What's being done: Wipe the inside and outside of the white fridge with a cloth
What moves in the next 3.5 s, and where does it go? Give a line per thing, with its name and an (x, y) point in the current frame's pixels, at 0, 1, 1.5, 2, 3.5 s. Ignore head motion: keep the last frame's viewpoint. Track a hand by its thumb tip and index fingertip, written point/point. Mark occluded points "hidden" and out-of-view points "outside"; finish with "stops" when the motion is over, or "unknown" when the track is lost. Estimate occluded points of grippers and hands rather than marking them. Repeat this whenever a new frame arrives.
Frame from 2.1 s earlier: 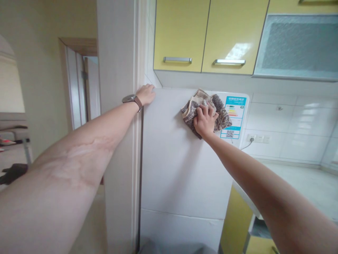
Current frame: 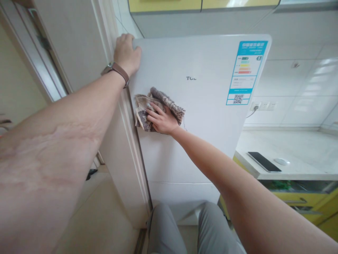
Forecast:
brown patterned cloth: (157, 110) (167, 177) (163, 74) (161, 72) (157, 168)
right hand: (153, 122)/(147, 119) (164, 181)/(162, 185) (157, 85)/(149, 80) (146, 81)/(138, 69) (156, 178)/(153, 180)

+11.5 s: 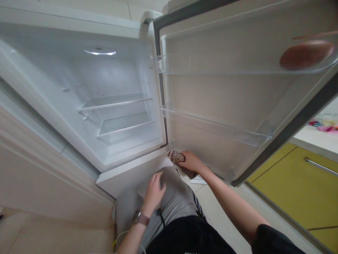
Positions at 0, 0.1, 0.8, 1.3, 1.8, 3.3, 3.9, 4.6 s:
brown patterned cloth: (181, 162) (184, 164) (182, 160) (197, 168) (181, 160) (182, 160) (199, 173) (179, 164)
white upper fridge door: (224, 99) (224, 99) (217, 96) (221, 98) (219, 98) (219, 99) (220, 101) (219, 105)
left hand: (164, 185)/(165, 174) (179, 176)/(181, 162) (185, 167)/(182, 158) (207, 176)/(200, 169) (186, 166)/(178, 159) (187, 161)/(180, 156) (216, 181)/(206, 173) (184, 158)/(176, 159)
right hand: (179, 162)/(179, 157) (186, 162)/(185, 156) (209, 179)/(215, 182) (213, 177)/(214, 175) (209, 178)/(210, 173) (214, 165)/(213, 163) (211, 170)/(210, 167) (201, 180)/(201, 175)

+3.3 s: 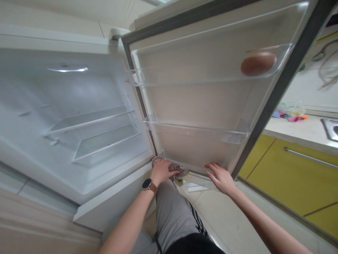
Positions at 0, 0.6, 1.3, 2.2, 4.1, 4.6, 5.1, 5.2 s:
brown patterned cloth: (174, 171) (193, 183) (172, 176) (188, 187) (184, 172) (186, 174) (190, 176) (186, 175)
white upper fridge door: (201, 104) (201, 106) (201, 110) (203, 113) (200, 111) (203, 112) stops
left hand: (180, 172)/(172, 167) (211, 188)/(201, 181) (175, 169)/(168, 171) (193, 195)/(190, 184) (185, 176)/(179, 173) (188, 181)/(180, 175) (187, 178)/(180, 174) (184, 175)/(178, 173)
right hand: (207, 171)/(205, 169) (204, 177)/(203, 174) (196, 191)/(195, 185) (197, 190)/(195, 185) (203, 185)/(201, 176) (202, 186)/(201, 178) (201, 186)/(200, 179) (201, 187)/(198, 180)

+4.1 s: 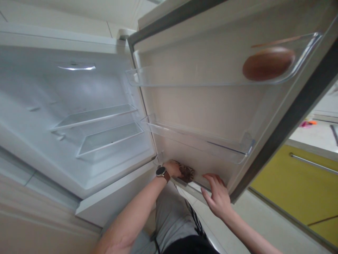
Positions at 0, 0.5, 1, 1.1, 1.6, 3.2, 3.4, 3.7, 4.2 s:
brown patterned cloth: (185, 173) (187, 175) (190, 177) (186, 176) (154, 162) hidden (161, 157) (169, 165) (179, 172)
left hand: (185, 177)/(179, 173) (188, 182)/(180, 176) (188, 180)/(181, 175) (185, 176)/(178, 174) (146, 154)/(152, 158) unknown

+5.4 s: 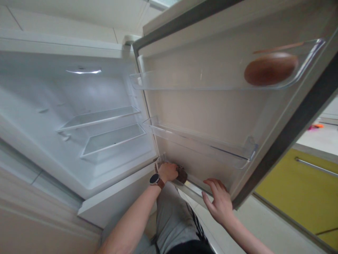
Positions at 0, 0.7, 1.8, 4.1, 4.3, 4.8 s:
brown patterned cloth: (177, 174) (187, 173) (189, 177) (209, 190) (208, 184) (227, 181)
white upper fridge door: (207, 114) (208, 107) (201, 107) hidden (196, 107) (199, 107)
left hand: (175, 171)/(175, 171) (189, 173)/(189, 173) (194, 177)/(192, 177) (205, 183)/(204, 186) (202, 179)/(201, 181) (223, 184)/(226, 185)
right hand: (204, 191)/(204, 184) (215, 178)/(213, 172) (268, 168)/(259, 163) unknown

